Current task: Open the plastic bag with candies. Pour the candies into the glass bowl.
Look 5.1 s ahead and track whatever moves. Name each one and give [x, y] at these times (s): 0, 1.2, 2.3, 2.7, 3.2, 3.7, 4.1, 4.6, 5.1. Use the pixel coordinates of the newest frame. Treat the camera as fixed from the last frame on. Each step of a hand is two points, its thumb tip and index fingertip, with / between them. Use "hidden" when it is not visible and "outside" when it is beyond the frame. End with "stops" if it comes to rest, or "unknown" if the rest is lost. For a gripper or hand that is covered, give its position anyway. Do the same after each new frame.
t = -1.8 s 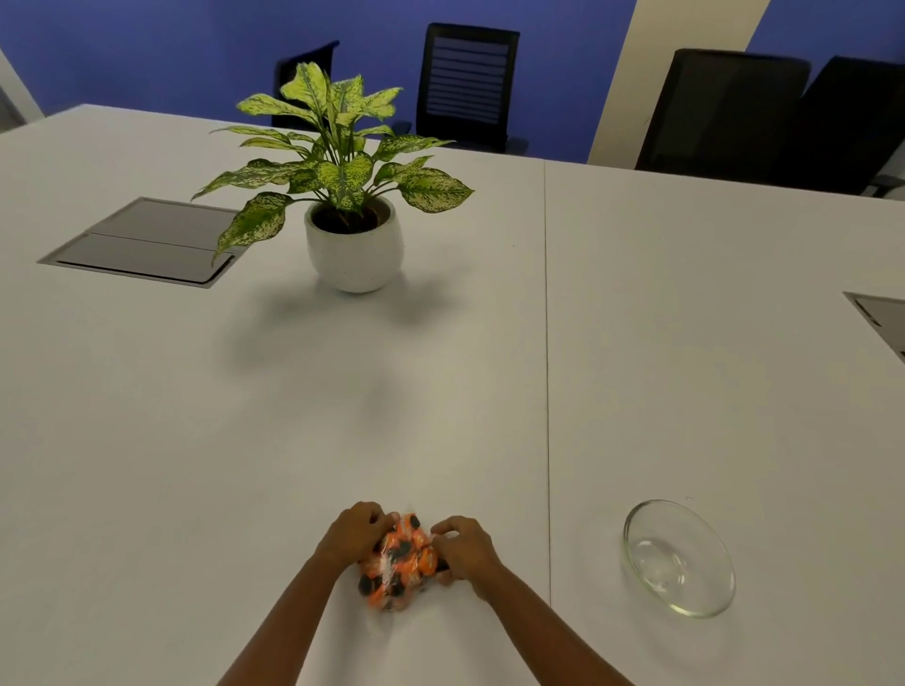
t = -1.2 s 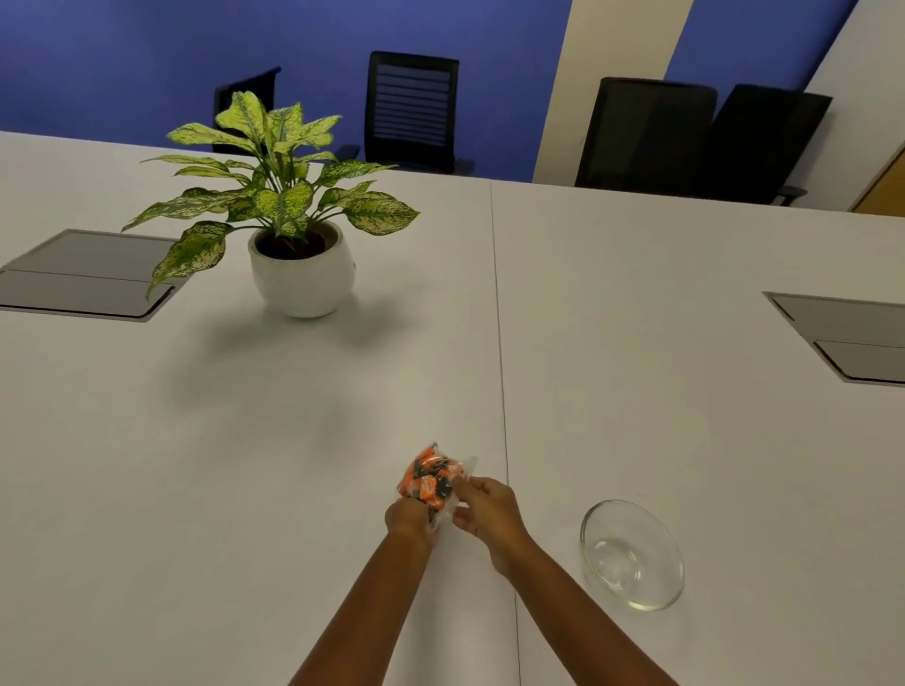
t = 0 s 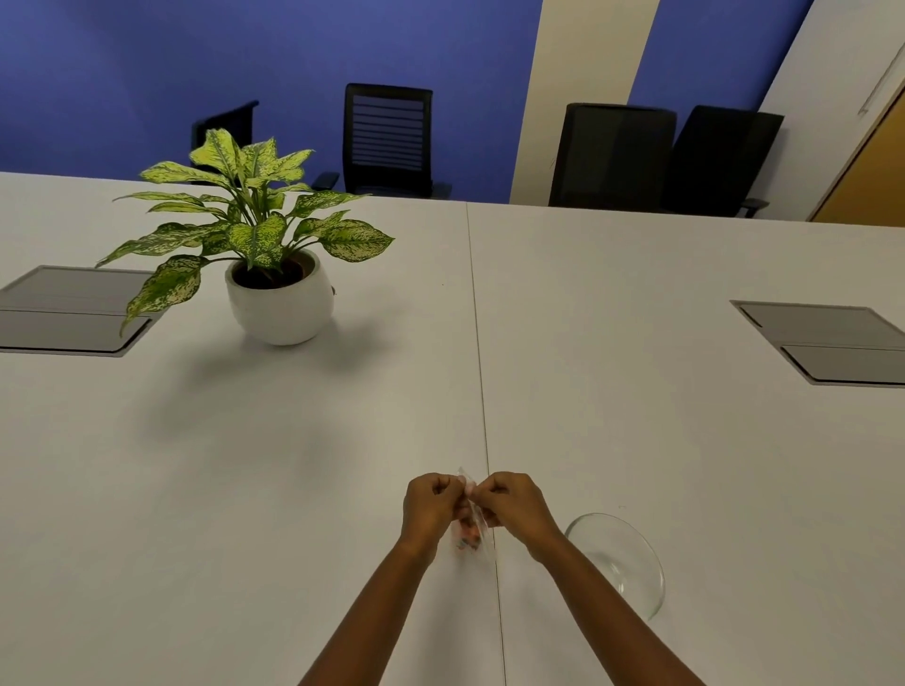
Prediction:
clear plastic zip bag: [470, 515] [485, 498] [507, 481] [569, 481] [622, 488] [666, 523] [644, 546] [629, 546] [637, 549]
orange and black wrapped candies: [470, 529] [482, 510] [498, 480] [567, 484] [619, 487] [664, 521] [639, 540] [609, 557] [613, 562]
left hand: [462, 479]/[472, 494] [471, 461]/[477, 469] [489, 433]/[493, 438] [553, 428]/[553, 431] [594, 445]/[590, 448] [575, 485]/[572, 484] [574, 497]/[574, 518] [574, 500]/[579, 526] [577, 513]/[579, 529]
right hand: [466, 484]/[472, 499] [485, 467]/[494, 471] [552, 473]/[537, 471] [578, 462]/[532, 458] [660, 461]/[634, 458] [705, 488]/[685, 481] [667, 493]/[643, 484] [642, 496]/[624, 487] [649, 508]/[655, 511]

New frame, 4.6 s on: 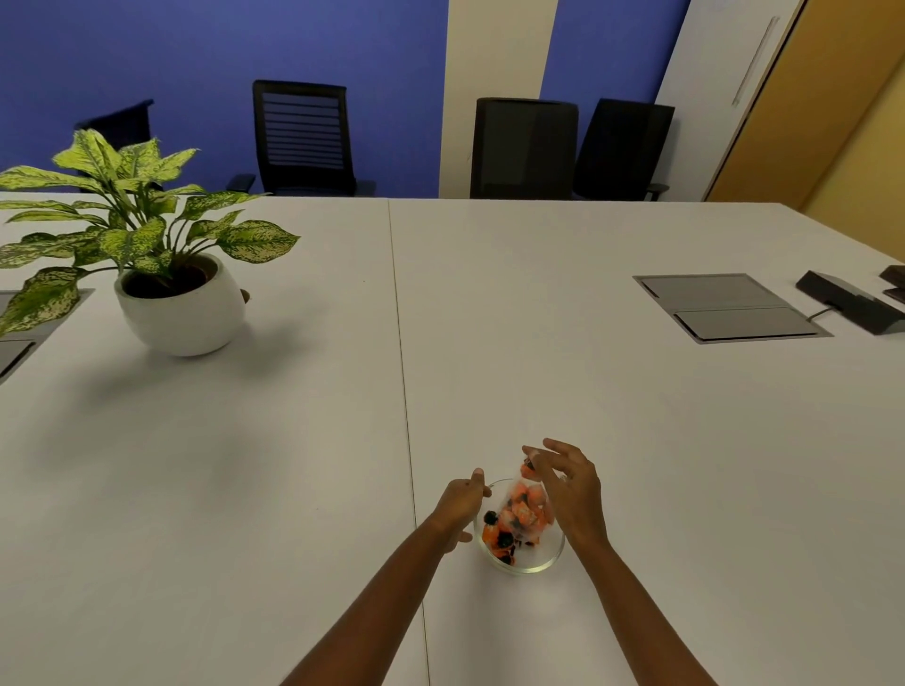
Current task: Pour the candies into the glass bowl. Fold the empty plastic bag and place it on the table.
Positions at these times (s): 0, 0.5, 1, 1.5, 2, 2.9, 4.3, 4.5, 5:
clear plastic zip bag: [526, 502] [527, 502] [525, 507] [534, 455] [476, 430] [457, 435] [301, 504] [295, 515] [295, 515]
orange and black wrapped candies: [519, 518] [520, 520] [519, 536] stops
left hand: [479, 469]/[489, 493] [483, 481]/[490, 496] [487, 486]/[489, 492] [485, 487]/[490, 484] [444, 436]/[456, 435] [438, 464]/[433, 454] [314, 509]/[275, 496] [314, 514]/[270, 506] [394, 463]/[383, 449]
right hand: [536, 456]/[521, 450] [539, 465]/[539, 465] [532, 462]/[532, 472] [576, 420]/[569, 425] [517, 449]/[507, 451] [481, 419]/[474, 422] [310, 552]/[317, 507] [316, 555]/[318, 511] [461, 451]/[466, 436]

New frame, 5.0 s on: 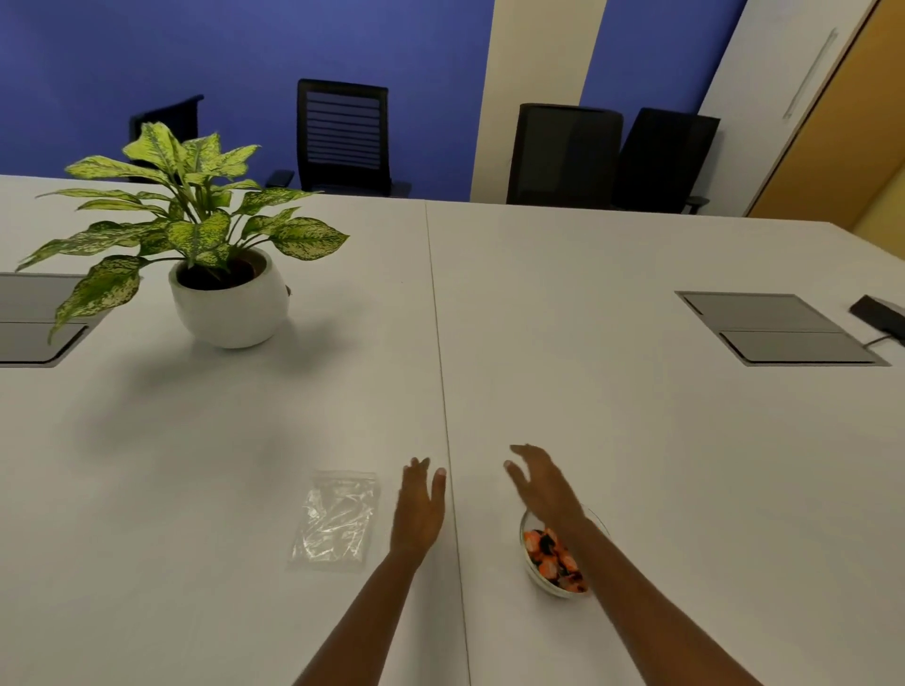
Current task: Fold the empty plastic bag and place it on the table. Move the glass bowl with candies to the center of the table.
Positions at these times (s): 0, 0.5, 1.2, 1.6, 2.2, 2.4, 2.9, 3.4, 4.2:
orange and black wrapped candies: [554, 560] [554, 560] [548, 521] [502, 437] [449, 330] [444, 315] stops
clear glass bowl: [563, 552] [563, 552] [546, 514] [502, 428] [447, 324] [442, 309] [439, 303] [439, 308] [439, 311]
left hand: [440, 471]/[427, 455] [521, 505]/[521, 504] [503, 485]/[520, 476] [461, 411]/[474, 397] [414, 310]/[426, 304] [413, 299]/[426, 293] [411, 295]/[421, 293] stops
right hand: [508, 464]/[511, 448] [609, 515]/[598, 513] [580, 488]/[560, 479] [529, 404]/[510, 400] [474, 308]/[459, 308] [466, 297]/[452, 298] [456, 290]/[447, 291] [459, 295]/[450, 297] [460, 298]/[450, 301]

